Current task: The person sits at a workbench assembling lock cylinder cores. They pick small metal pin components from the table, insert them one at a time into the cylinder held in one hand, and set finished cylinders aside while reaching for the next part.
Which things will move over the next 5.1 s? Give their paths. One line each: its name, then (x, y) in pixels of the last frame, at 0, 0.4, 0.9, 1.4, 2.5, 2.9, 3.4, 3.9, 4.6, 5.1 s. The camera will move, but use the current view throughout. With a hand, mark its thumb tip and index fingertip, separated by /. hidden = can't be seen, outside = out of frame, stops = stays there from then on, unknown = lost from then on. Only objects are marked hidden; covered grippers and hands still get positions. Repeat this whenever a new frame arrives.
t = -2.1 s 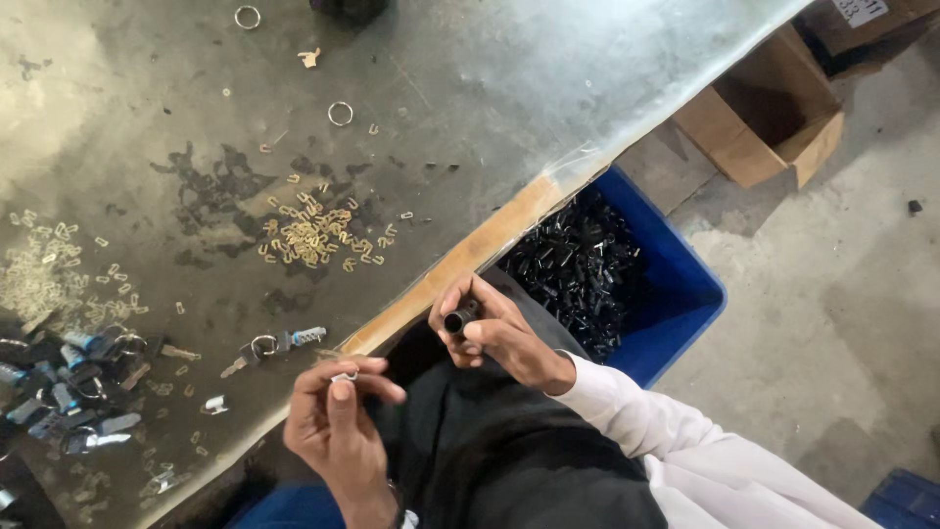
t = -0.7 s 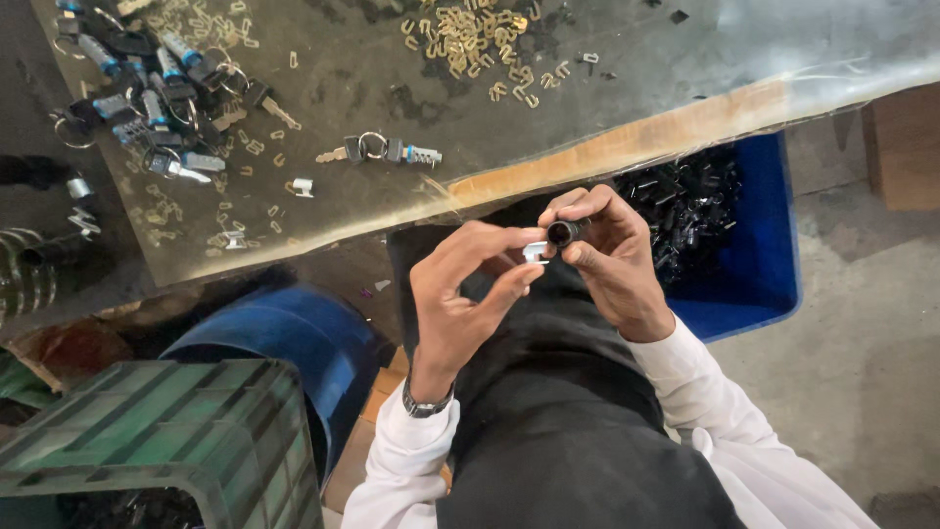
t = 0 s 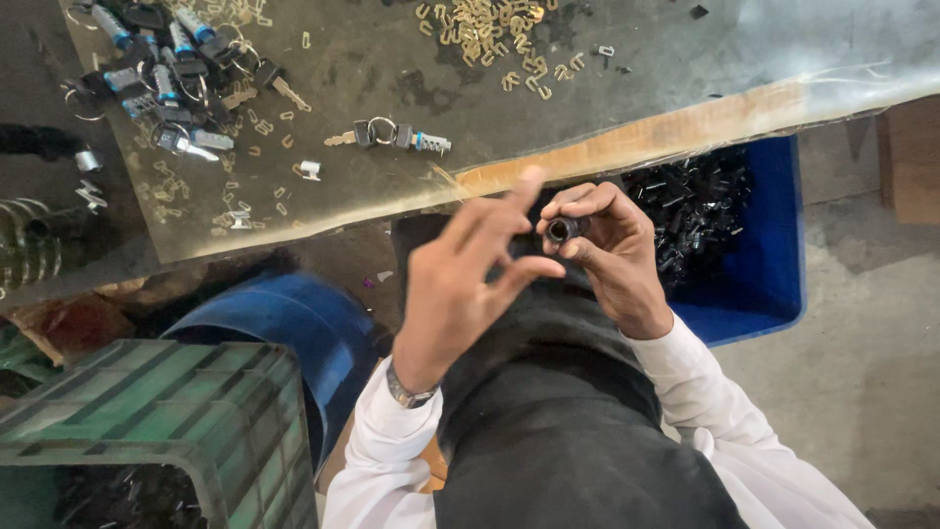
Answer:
black cylindrical lock housing: (564, 229) (593, 232) (604, 256) (594, 244) (592, 268) (588, 265) (718, 236) hidden hidden hidden
blue-banded lock core with keys: (402, 138) (437, 142) (461, 179) (538, 242) (541, 278) (542, 273) (693, 240) hidden hidden hidden
blue-banded lock core with keys: hidden hidden hidden hidden hidden hidden hidden hidden (382, 112) (578, 272)
blue-banded lock core with keys: hidden hidden hidden hidden hidden hidden hidden hidden (353, 106) (359, 129)
left hand: (552, 264)/(529, 188) (418, 165)/(410, 120) (442, 190)/(432, 183) (494, 245)/(513, 237) (541, 282)/(542, 275) (531, 284)/(535, 268) (585, 264)/(575, 212) (310, 115)/(289, 70) (419, 138)/(402, 133) (575, 286)/(564, 245)
right hand: (560, 246)/(571, 216) (608, 242)/(593, 222) (634, 236)/(611, 233) (618, 223)/(601, 225) (613, 232)/(610, 242) (594, 237)/(601, 254) (732, 215)/(720, 230) (603, 254)/(595, 239) (551, 277)/(545, 259) (598, 248)/(567, 266)

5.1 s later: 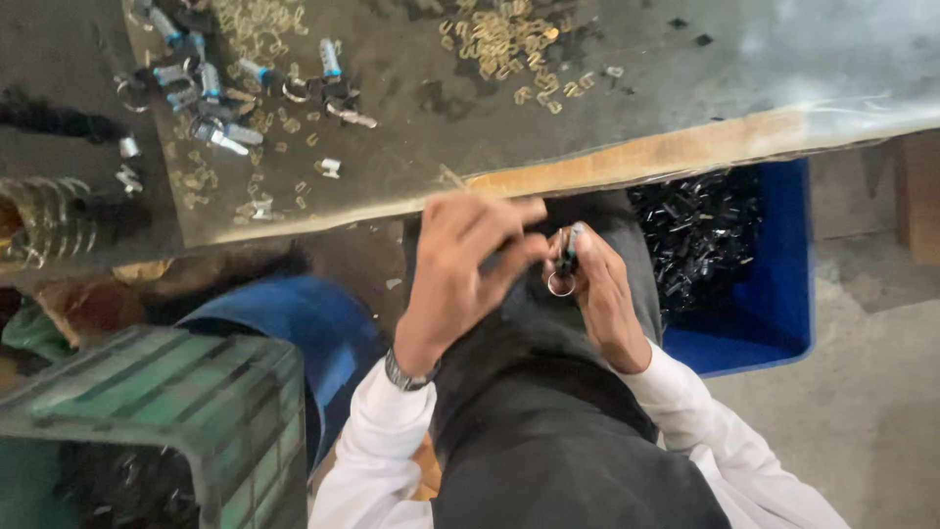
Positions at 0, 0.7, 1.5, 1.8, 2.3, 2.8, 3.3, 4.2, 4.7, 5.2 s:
blue-banded lock core with keys: (566, 256) (590, 269) (550, 252) (590, 253) (589, 237) (564, 248) (591, 249) (643, 414) (799, 475) (825, 404)
tiny brass lock wafer: hidden hidden hidden hidden (555, 243) (550, 240) (573, 251) (647, 421) hidden hidden
left hand: (554, 255)/(543, 210) (500, 208)/(499, 194) (493, 250)/(490, 241) (533, 255)/(531, 243) (542, 245)/(541, 238) (536, 243)/(535, 230) (559, 254)/(556, 242) (634, 420)/(638, 423) (807, 501)/(820, 478) (836, 418)/(821, 391)
right hand: (586, 230)/(555, 250) (598, 273)/(565, 278) (563, 263)/(545, 250) (611, 255)/(586, 254) (606, 237)/(574, 231) (561, 259)/(570, 243) (614, 242)/(567, 243) (664, 413)/(636, 408) (815, 466)/(790, 457) outside/(920, 303)

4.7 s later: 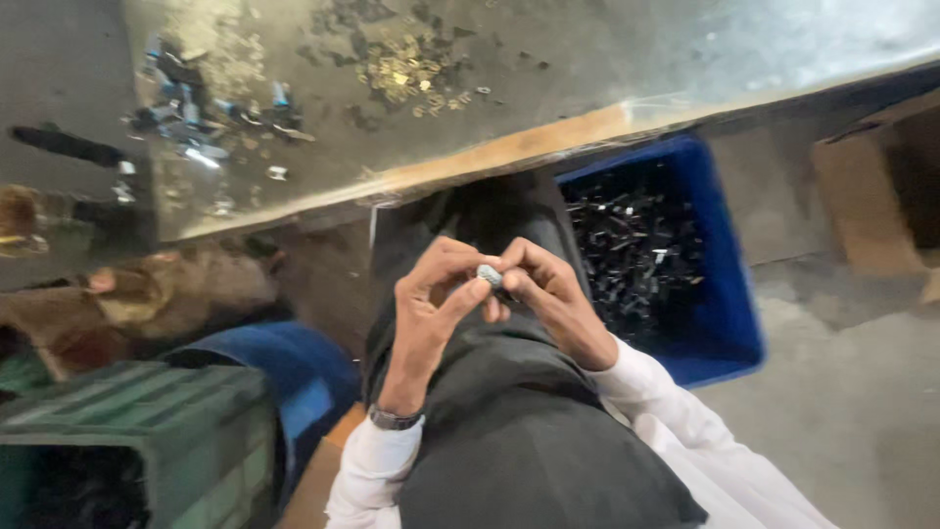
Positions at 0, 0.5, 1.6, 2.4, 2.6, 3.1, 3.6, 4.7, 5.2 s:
blue-banded lock core with keys: (491, 276) (435, 184) (188, 148) (271, 116) (281, 138) (334, 138) (342, 127) (413, 166) (345, 124)
black cylindrical lock housing: hidden hidden outside (322, 96) (328, 108) (364, 118) (377, 120) (429, 142) (396, 115)
left hand: (484, 282)/(492, 268) (435, 185)/(439, 180) (178, 150)/(195, 143) (248, 117)/(289, 103) (250, 133)/(307, 145) (315, 138)/(333, 146) (332, 133)/(327, 124) (399, 169)/(403, 179) (325, 122)/(348, 145)
right hand: (506, 273)/(503, 279) (543, 143)/(526, 146) outside (335, 79)/(337, 84) (343, 81)/(348, 93) (377, 85)/(384, 101) (383, 94)/(396, 103) (434, 102)/(432, 130) (410, 63)/(406, 102)

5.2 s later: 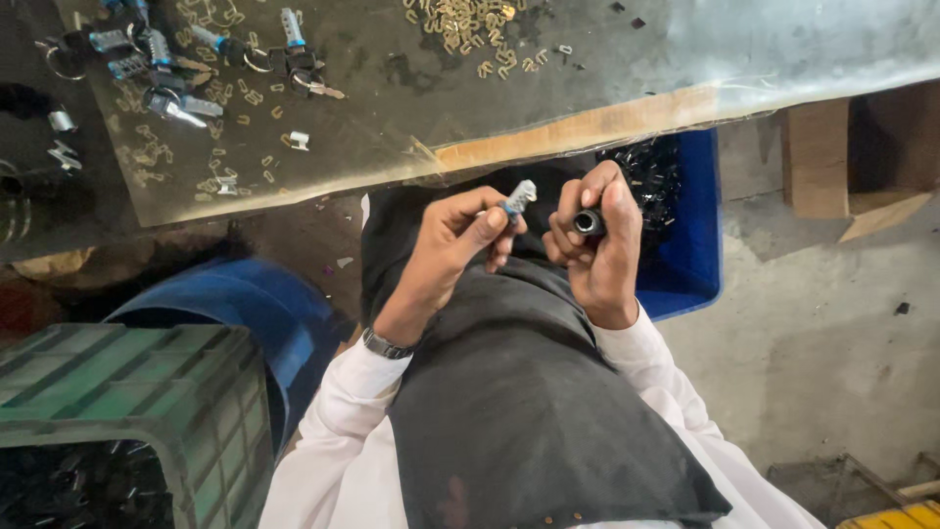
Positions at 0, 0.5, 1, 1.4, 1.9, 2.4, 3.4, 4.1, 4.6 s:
blue-banded lock core with keys: (513, 207) (482, 185) (413, 116) stops
black cylindrical lock housing: (589, 222) (597, 241) (599, 166) (581, 121) (559, 160) (538, 197) (540, 213) (552, 210) (503, 124)
small silver metal clip: hidden hidden hidden (549, 109) (528, 149) (508, 186) (543, 206) hidden hidden
left hand: (501, 213)/(513, 229) (470, 185)/(485, 178) (413, 123)/(398, 99) (431, 151)/(424, 134) (535, 130)/(542, 93) (504, 180)/(515, 168) (543, 220)/(546, 190) (581, 228)/(584, 174) (571, 133)/(573, 104)
right hand: (622, 181)/(593, 203) (628, 222)/(602, 218) (581, 165)/(595, 140) (566, 126)/(576, 109) (579, 171)/(578, 159) (578, 215)/(569, 189) (553, 228)/(564, 197) (568, 223)/(583, 196) (549, 230)/(548, 205)

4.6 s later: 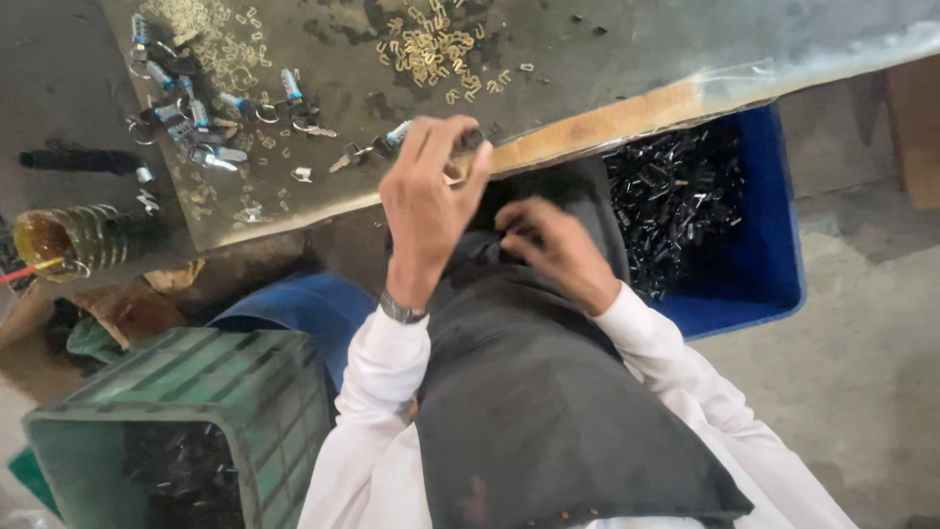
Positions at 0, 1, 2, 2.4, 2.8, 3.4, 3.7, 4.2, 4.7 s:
blue-banded lock core with keys: (382, 144) (382, 144) (382, 144) (360, 127) (414, 200) (424, 265) (426, 266) (405, 265) (440, 276)
black cylindrical lock housing: (468, 143) (491, 109) (491, 109) (491, 109) (491, 109) (491, 109) (491, 109) (507, 180) (524, 265)
left hand: (486, 150)/(476, 123) (418, 245)/(419, 238) (340, 215)/(328, 201) (362, 131)/(345, 112) (395, 222)/(378, 201) (400, 280)/(420, 287) (394, 275)/(411, 300) (380, 277)/(409, 286) (419, 284)/(425, 293)
right hand: (512, 245)/(508, 220) (538, 283)/(524, 283) (475, 247)/(450, 222) (456, 178)/(451, 157) (412, 219)/(411, 186) (421, 259)/(415, 252) (418, 254)/(411, 234) (403, 228)/(425, 185) (457, 255)/(461, 250)

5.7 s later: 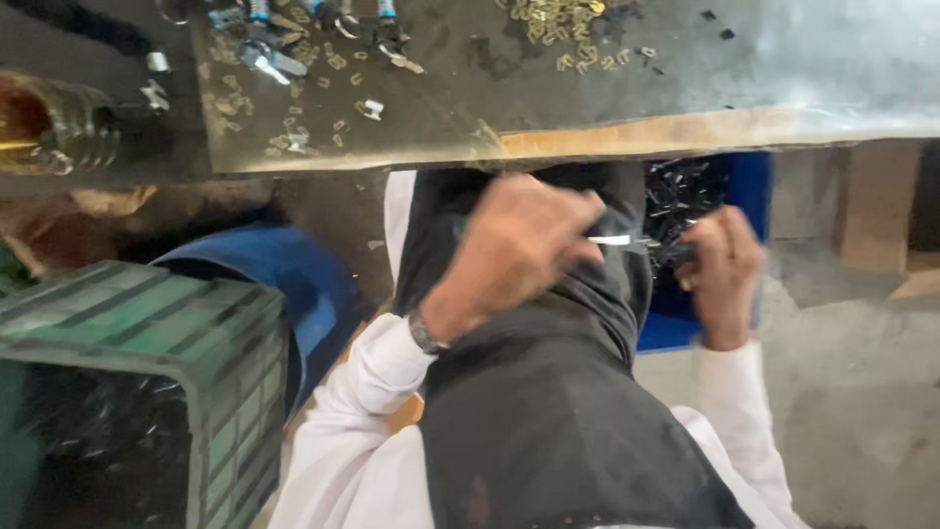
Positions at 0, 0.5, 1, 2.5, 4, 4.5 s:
blue-banded lock core with keys: (388, 25) (411, 43) (577, 214) (548, 212) (529, 237) (489, 220)
left hand: (586, 260)/(586, 211) (452, 71)/(444, 51) (580, 134)/(578, 88) (514, 225)/(513, 213) (532, 240)/(533, 220) (499, 234)/(492, 222)
right hand: (702, 222)/(695, 237) (596, 221)/(563, 207) (585, 210)/(567, 202) (568, 220)/(526, 194) (533, 255)/(540, 237) unknown

